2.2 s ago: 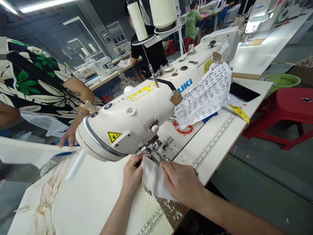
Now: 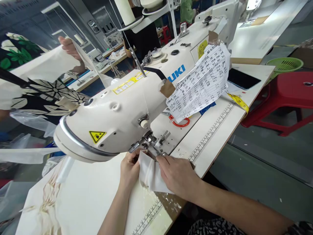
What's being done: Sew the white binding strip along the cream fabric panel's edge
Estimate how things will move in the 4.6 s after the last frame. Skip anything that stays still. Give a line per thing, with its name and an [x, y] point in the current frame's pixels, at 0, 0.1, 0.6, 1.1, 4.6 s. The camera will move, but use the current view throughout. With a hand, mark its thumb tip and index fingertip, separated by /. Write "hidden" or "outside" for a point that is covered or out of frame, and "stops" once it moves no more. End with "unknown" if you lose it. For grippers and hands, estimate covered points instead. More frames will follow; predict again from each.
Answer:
left hand: [144, 155]/[144, 154] [144, 155]/[144, 154] [143, 154]/[144, 153] [140, 157]/[147, 155] [151, 169]/[146, 155]

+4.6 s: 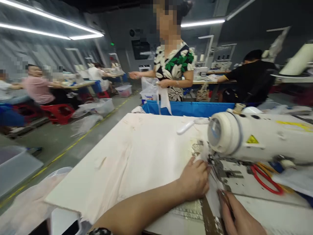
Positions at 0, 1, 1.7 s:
cream fabric panel: [211, 189] [213, 192] [217, 192]
wooden-handled awl: hidden [230, 209] [264, 230]
left hand: [209, 182]/[210, 168] [208, 180]/[214, 173] [217, 188]/[218, 177]

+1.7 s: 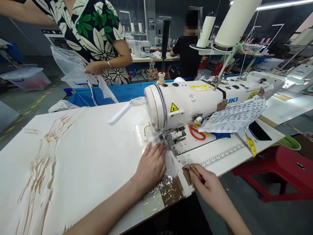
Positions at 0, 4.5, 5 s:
cream fabric panel: [167, 162] [152, 138] [154, 139]
wooden-handled awl: [195, 171] hidden [189, 168]

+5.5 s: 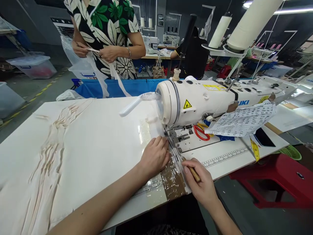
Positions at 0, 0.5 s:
white binding strip: [181, 168] [170, 148]
right hand: [186, 167]/[180, 164] [171, 160]/[166, 152]

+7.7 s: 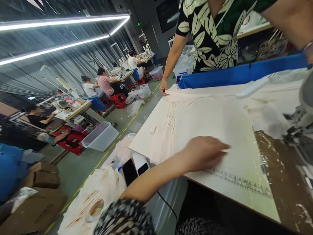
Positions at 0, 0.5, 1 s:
cream fabric panel: hidden [158, 140] [180, 134]
left hand: [221, 151]/[226, 147] [156, 135]/[156, 138] [181, 129]/[180, 130]

